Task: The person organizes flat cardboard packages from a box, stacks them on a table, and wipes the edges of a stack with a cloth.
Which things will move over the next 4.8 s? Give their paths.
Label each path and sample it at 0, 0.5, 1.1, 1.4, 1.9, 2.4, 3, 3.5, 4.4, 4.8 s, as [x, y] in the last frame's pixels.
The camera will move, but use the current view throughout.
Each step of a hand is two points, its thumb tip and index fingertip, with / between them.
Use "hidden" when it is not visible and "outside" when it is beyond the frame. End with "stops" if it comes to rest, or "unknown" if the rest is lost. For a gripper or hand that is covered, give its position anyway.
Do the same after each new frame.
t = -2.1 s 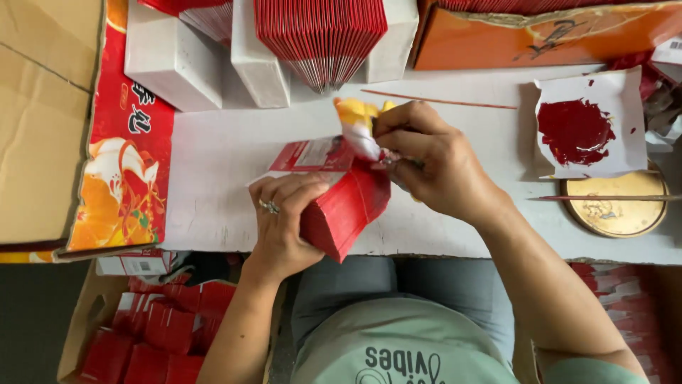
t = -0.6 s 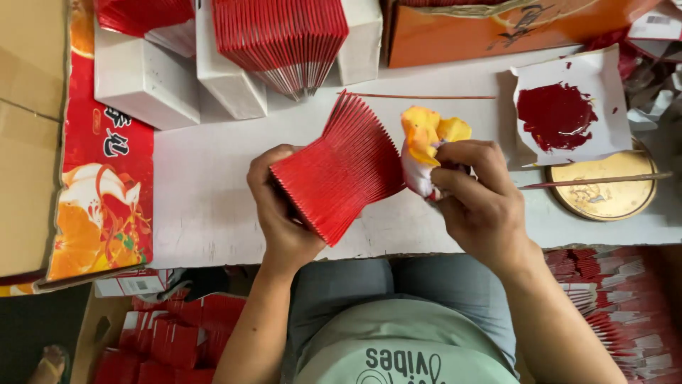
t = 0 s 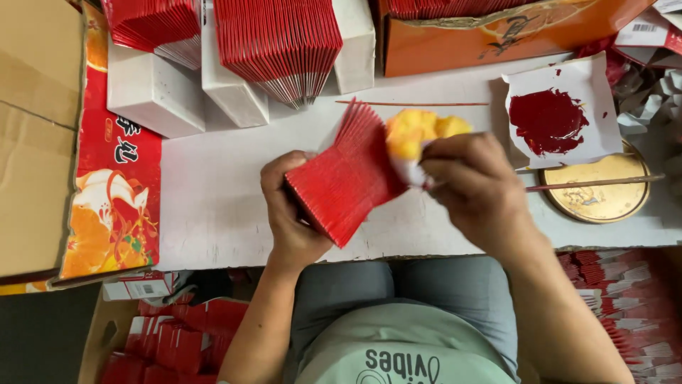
stack of flat red cardboard packages: [345, 176] [345, 198] [346, 195] [340, 208] [291, 182] [331, 199] [354, 197] [375, 235] [374, 248] [373, 247]
red-stained yellow and white cloth: [418, 144] [339, 170] [443, 124] [332, 160] [427, 159] [428, 174] [428, 174] [417, 176] [399, 163] [397, 158]
left hand: [369, 216]/[298, 160] [367, 214]/[317, 175] [352, 227]/[305, 184] [357, 225]/[312, 179] [308, 232]/[241, 158] [318, 254]/[301, 157] [351, 235]/[336, 105] [333, 232]/[392, 176] [325, 241]/[391, 188] [330, 247]/[399, 192]
right hand: [431, 184]/[425, 168] [373, 210]/[356, 195] [445, 128]/[452, 118] [364, 192]/[354, 172] [432, 163]/[431, 145] [401, 260]/[430, 115] [352, 237]/[404, 154] [429, 155]/[432, 134] [419, 187]/[405, 172] [425, 186]/[400, 172]

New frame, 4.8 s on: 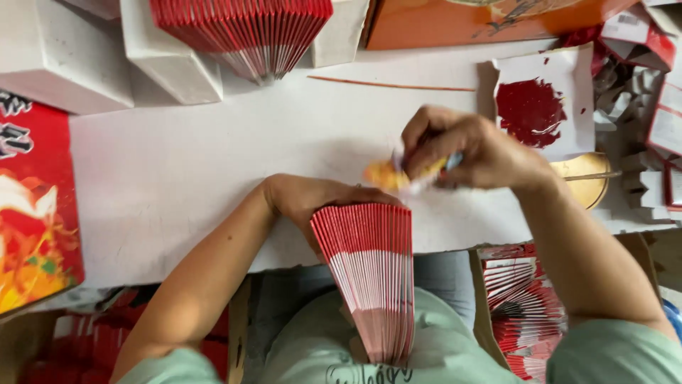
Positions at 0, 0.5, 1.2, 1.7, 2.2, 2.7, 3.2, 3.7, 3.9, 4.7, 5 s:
stack of flat red cardboard packages: [370, 269] [378, 274] [382, 275] [388, 278] [389, 277] [387, 282] [388, 273] [377, 172] [363, 185] [364, 213] [361, 214]
red-stained yellow and white cloth: [407, 173] [396, 164] [363, 220] [352, 224] [336, 207] [321, 213] [371, 131] [514, 184] [425, 245] [480, 210] [472, 189]
left hand: [319, 268]/[399, 204] [325, 269]/[400, 208] [330, 270]/[393, 235] [348, 264]/[369, 235] [340, 262]/[406, 211] [348, 260]/[417, 209] [338, 277]/[417, 215] [393, 233]/[382, 111] [399, 197]/[394, 121] [371, 210]/[402, 165] [368, 214]/[398, 166]
right hand: [431, 199]/[405, 186] [428, 195]/[393, 187] [410, 207]/[375, 206] [400, 203]/[362, 207] [378, 199]/[337, 198] [372, 199]/[330, 205] [405, 146]/[363, 141] [501, 191]/[521, 168] [448, 233]/[435, 234] [472, 219]/[471, 199] [465, 179]/[467, 166]

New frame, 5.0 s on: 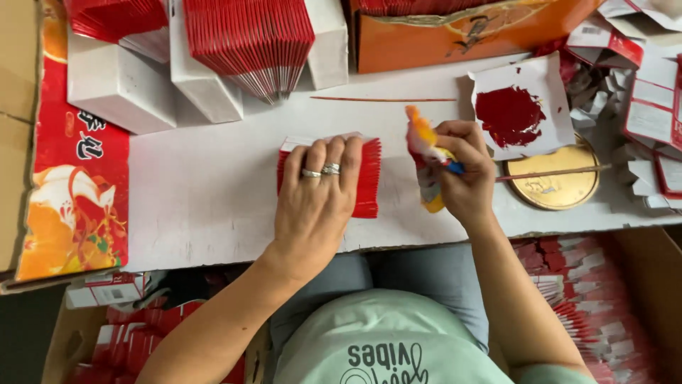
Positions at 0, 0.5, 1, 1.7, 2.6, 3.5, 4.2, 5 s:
stack of flat red cardboard packages: [328, 177] [326, 177] [327, 173] [339, 174] [340, 141] [346, 156] [313, 180] [325, 233]
red-stained yellow and white cloth: [428, 158] [411, 141] [424, 147] [417, 165] [422, 168] [421, 146] [431, 152] [392, 171]
left hand: [337, 181]/[352, 132] [335, 177]/[352, 140] [335, 179]/[354, 145] [347, 182]/[363, 151] [321, 165]/[338, 99] [327, 193]/[311, 107] [295, 207]/[300, 119] [276, 230]/[374, 182]
right hand: [430, 157]/[428, 144] [427, 154]/[414, 125] [421, 142]/[420, 130] [431, 173]/[413, 148] [426, 177]/[423, 161] [429, 118]/[428, 99] [355, 248]/[355, 143] [394, 156]/[402, 124]

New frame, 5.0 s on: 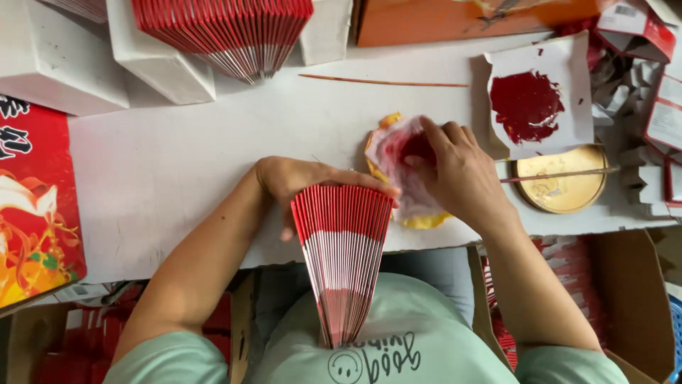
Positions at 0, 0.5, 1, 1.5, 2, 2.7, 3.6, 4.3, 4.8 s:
stack of flat red cardboard packages: [341, 251] [340, 245] [339, 250] [338, 249] [341, 249] [349, 258] [342, 263] [366, 237] [381, 248]
red-stained yellow and white cloth: [410, 169] [419, 165] [419, 155] [393, 143] [382, 152] [368, 129] [380, 156] stops
left hand: [286, 249]/[395, 190] [356, 164]/[395, 193] [355, 178]/[393, 194] [351, 174]/[386, 174] [348, 174]/[384, 168] [368, 187]/[403, 207] [323, 143]/[353, 173] [300, 292]/[348, 160] [324, 322]/[434, 206]
right hand: [415, 153]/[426, 116] [432, 125]/[429, 120] [407, 122]/[397, 104] [379, 125]/[364, 133] [382, 186]/[360, 171] [372, 145]/[343, 131] [297, 311]/[285, 289] [371, 192]/[343, 180] [353, 192]/[337, 175]

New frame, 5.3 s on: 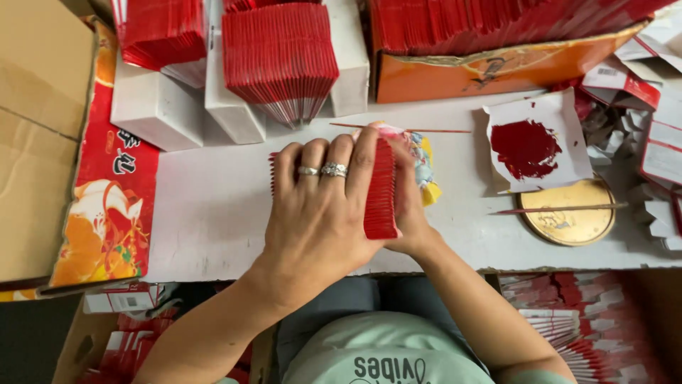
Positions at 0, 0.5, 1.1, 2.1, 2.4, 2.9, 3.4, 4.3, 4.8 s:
stack of flat red cardboard packages: [346, 190] [308, 197] [315, 195] [318, 202] [322, 203] [322, 201] [324, 191] [329, 166] [335, 167]
red-stained yellow and white cloth: [413, 160] [413, 160] [392, 167] [402, 179] [422, 167] [432, 171] [429, 181] [452, 175] [442, 192]
left hand: [381, 213]/[368, 124] [307, 202]/[324, 151] [322, 202]/[337, 154] [333, 218]/[349, 168] [334, 215]/[347, 179] [325, 216]/[342, 171] [326, 204]/[338, 149] [331, 200]/[316, 123] [341, 195]/[336, 131]
right hand: [343, 212]/[381, 142] [365, 213]/[353, 141] [404, 153]/[391, 159] [385, 192]/[374, 170] [394, 197]/[388, 178] [399, 188]/[396, 175] [411, 203]/[401, 184] [407, 193]/[410, 184] [402, 215]/[392, 191]

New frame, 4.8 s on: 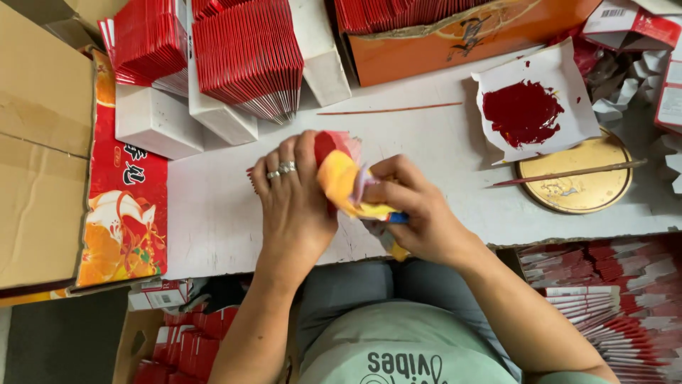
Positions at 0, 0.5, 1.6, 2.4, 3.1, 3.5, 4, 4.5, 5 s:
stack of flat red cardboard packages: [318, 165] [334, 174] [383, 257] [388, 257] [385, 252] [385, 264] [386, 268] [386, 254] [373, 208]
red-stained yellow and white cloth: [358, 194] [432, 146] [385, 193] [353, 190] [408, 160] [423, 200] [410, 188] [426, 149] [435, 123]
left hand: [331, 191]/[310, 130] [333, 215]/[302, 122] [334, 248]/[428, 203] [488, 247]/[606, 185] [339, 247]/[429, 202] [343, 249]/[418, 215] [341, 250]/[406, 222] [344, 244]/[435, 196] [347, 262]/[404, 150]
right hand: [392, 207]/[376, 184] [422, 158]/[425, 143] [422, 206]/[391, 187] [384, 173]/[352, 164] [445, 171]/[411, 155] [465, 214]/[449, 201] [448, 198]/[423, 175] [449, 163]/[427, 142] [450, 123]/[443, 109]

